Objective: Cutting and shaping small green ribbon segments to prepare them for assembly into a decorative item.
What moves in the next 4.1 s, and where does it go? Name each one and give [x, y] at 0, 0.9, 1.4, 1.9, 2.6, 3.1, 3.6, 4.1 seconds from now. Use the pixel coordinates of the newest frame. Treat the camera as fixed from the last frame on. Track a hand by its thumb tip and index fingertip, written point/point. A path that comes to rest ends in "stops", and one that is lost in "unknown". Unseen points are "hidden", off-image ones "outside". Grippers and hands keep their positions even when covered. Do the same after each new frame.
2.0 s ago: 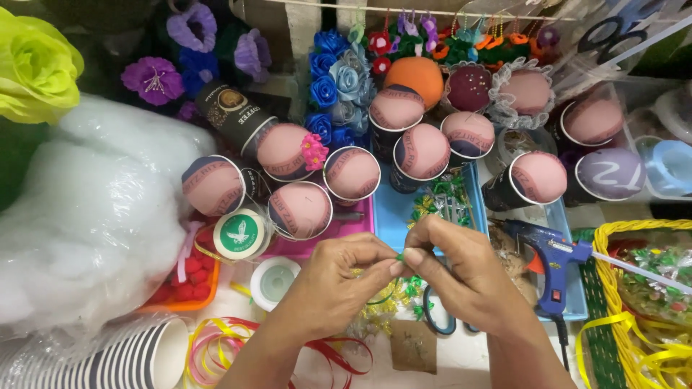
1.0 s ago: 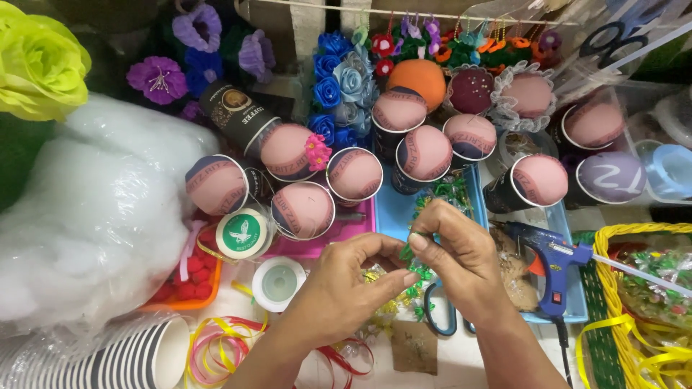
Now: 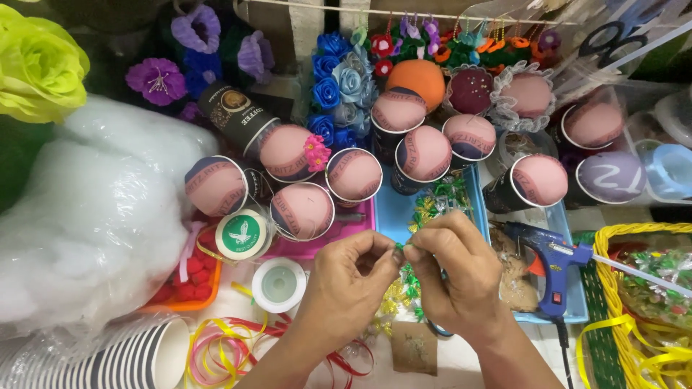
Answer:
small green ribbon bow: [398, 251] [392, 241] [381, 227] [370, 228] [381, 287] [424, 293] [371, 349] [372, 333]
blue and black handled scissors: [440, 324] [440, 324] [440, 324] [440, 324] [440, 324] [440, 324] [440, 324] [455, 278]
left hand: [397, 256]/[401, 265] [385, 248]/[400, 235] [377, 229]/[390, 223] [371, 241]/[379, 221] [375, 296]/[382, 204] [415, 316]/[416, 306] [381, 363]/[389, 370] [382, 342]/[390, 340]
right hand: [413, 245]/[414, 245] [408, 251]/[400, 250] [385, 254]/[383, 232] [420, 277]/[376, 237] [390, 290]/[401, 294] [434, 291]/[433, 310] [385, 355]/[376, 367] [455, 305]/[476, 282]

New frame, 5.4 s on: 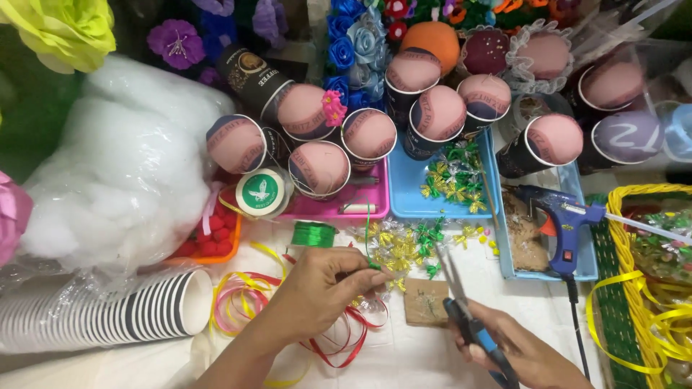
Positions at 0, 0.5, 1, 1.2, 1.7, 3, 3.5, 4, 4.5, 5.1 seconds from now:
small green ribbon bow: [374, 266] [371, 309] [370, 318] [370, 321] [372, 316] [412, 248] [428, 232] [423, 225] [419, 219] [419, 210]
blue and black handled scissors: [465, 311] [421, 337] [420, 343] [422, 343] [424, 338] [469, 228] [475, 180] stops
left hand: [385, 276]/[376, 295] [379, 318]/[390, 327] [378, 331]/[387, 340] [376, 333]/[386, 341] [378, 326]/[388, 334] [424, 258]/[411, 280] [420, 241]/[409, 253] [414, 229]/[396, 240] [423, 227]/[428, 216] [432, 220]/[421, 200]
right hand: [473, 349]/[457, 304] [442, 368]/[415, 334] [440, 373]/[419, 337] [439, 371]/[423, 341] [438, 368]/[437, 352] [471, 279]/[477, 266] [421, 244]/[426, 234] [419, 222]/[429, 231] [433, 200]/[438, 214] [436, 193]/[436, 208]

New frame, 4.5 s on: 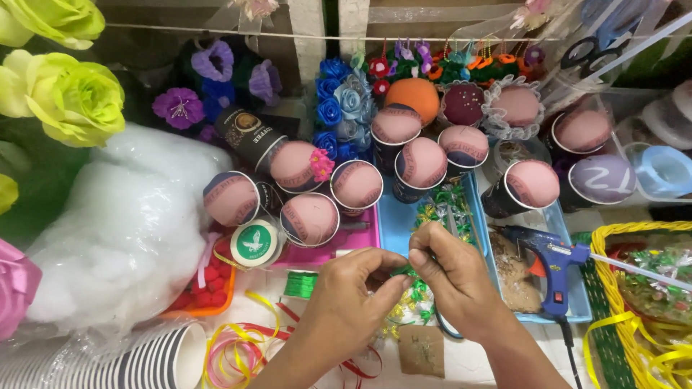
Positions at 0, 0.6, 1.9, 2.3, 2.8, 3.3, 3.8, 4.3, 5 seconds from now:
small green ribbon bow: [402, 270] [403, 260] [402, 253] [402, 261] [392, 274] [401, 269] [413, 274] [409, 271] [375, 249]
left hand: [406, 279]/[411, 267] [416, 269]/[405, 249] [406, 263]/[406, 240] [402, 270]/[408, 244] [395, 282]/[390, 280] [403, 276]/[401, 284] [412, 282]/[414, 289] [401, 275]/[403, 281] [366, 256]/[370, 259]
right hand: [414, 252]/[420, 264] [417, 245]/[418, 258] [421, 252]/[421, 260] [417, 256]/[421, 267] [415, 267]/[419, 281] [418, 270]/[416, 282] [424, 277]/[429, 289] [438, 267]/[427, 252] [427, 261]/[404, 253]

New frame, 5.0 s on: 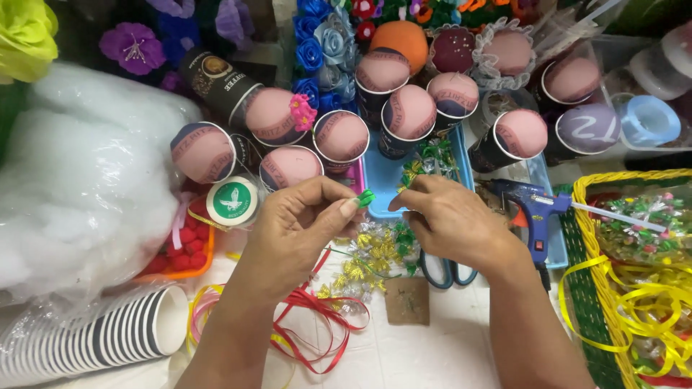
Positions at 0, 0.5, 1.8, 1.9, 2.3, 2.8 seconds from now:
small green ribbon bow: [364, 199] [373, 196] [350, 179] [354, 183] [380, 210] [359, 188]
left hand: [354, 206]/[359, 209] [367, 201]/[370, 205] [339, 187]/[349, 189] [343, 191]/[348, 194] [368, 212]/[373, 222] [349, 194]/[354, 203]
right hand: [415, 215]/[391, 208] [402, 231]/[398, 224] [486, 202]/[478, 200] [499, 200]/[493, 188] [388, 230]/[372, 206] [412, 219]/[411, 228]

